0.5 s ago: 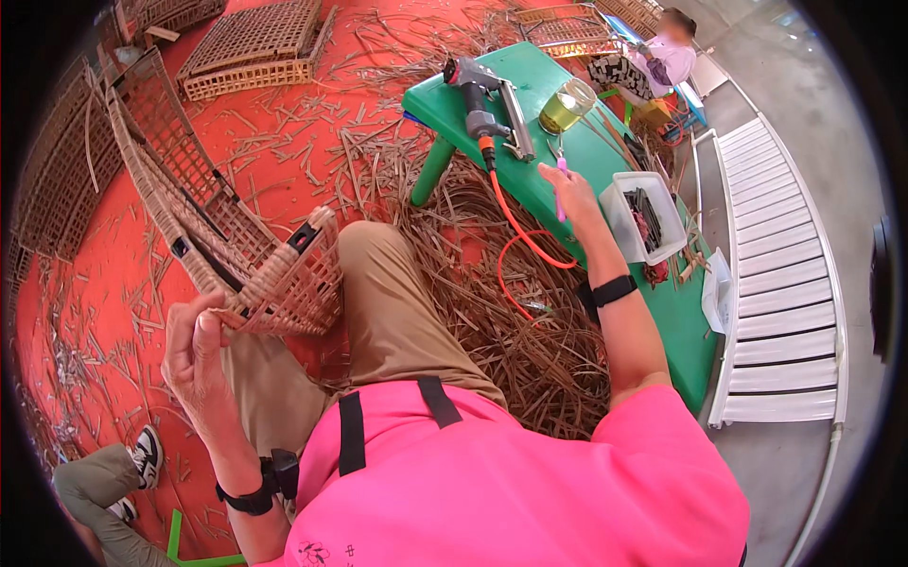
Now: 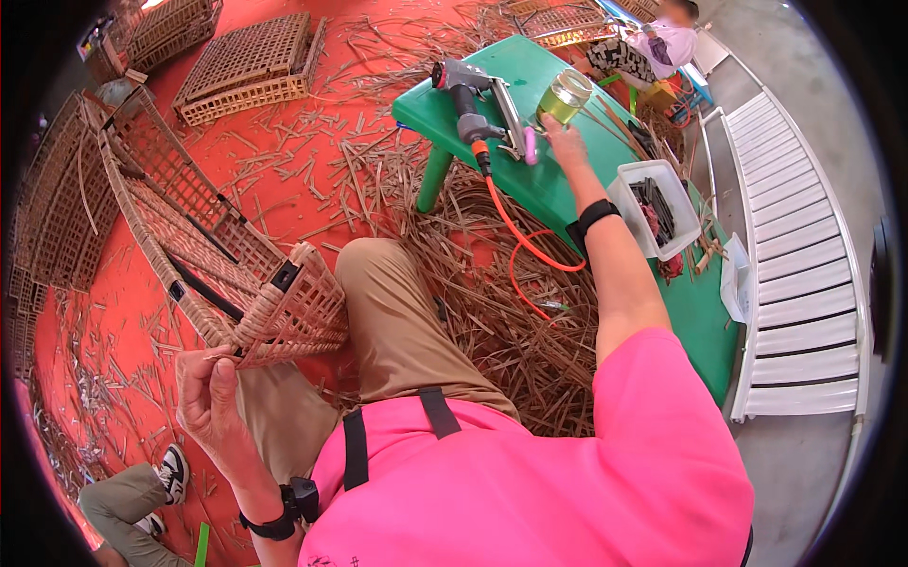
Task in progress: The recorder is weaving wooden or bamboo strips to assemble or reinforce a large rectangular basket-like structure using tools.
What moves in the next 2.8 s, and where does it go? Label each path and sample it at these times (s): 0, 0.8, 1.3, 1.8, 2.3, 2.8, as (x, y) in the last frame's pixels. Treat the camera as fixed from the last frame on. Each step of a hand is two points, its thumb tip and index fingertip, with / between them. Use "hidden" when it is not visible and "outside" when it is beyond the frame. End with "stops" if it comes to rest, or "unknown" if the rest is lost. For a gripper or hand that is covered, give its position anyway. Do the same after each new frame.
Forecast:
woven wicker basket frame: (206, 262) (210, 302) (188, 321) (180, 323) (177, 325) (174, 330)
metal weaving tool with reddish handle: hidden (609, 166) (384, 259) (306, 352) (302, 364) (290, 358)
left hand: (221, 355)/(226, 355) (256, 365)/(247, 354) (266, 373)/(249, 365) (272, 374)/(258, 368) (270, 372)/(252, 367) (254, 366)/(254, 356)
right hand: (538, 123)/(562, 128) (603, 178)/(608, 173) (438, 289)/(420, 263) (371, 363)/(328, 358) (354, 388)/(332, 376) (341, 374)/(305, 360)

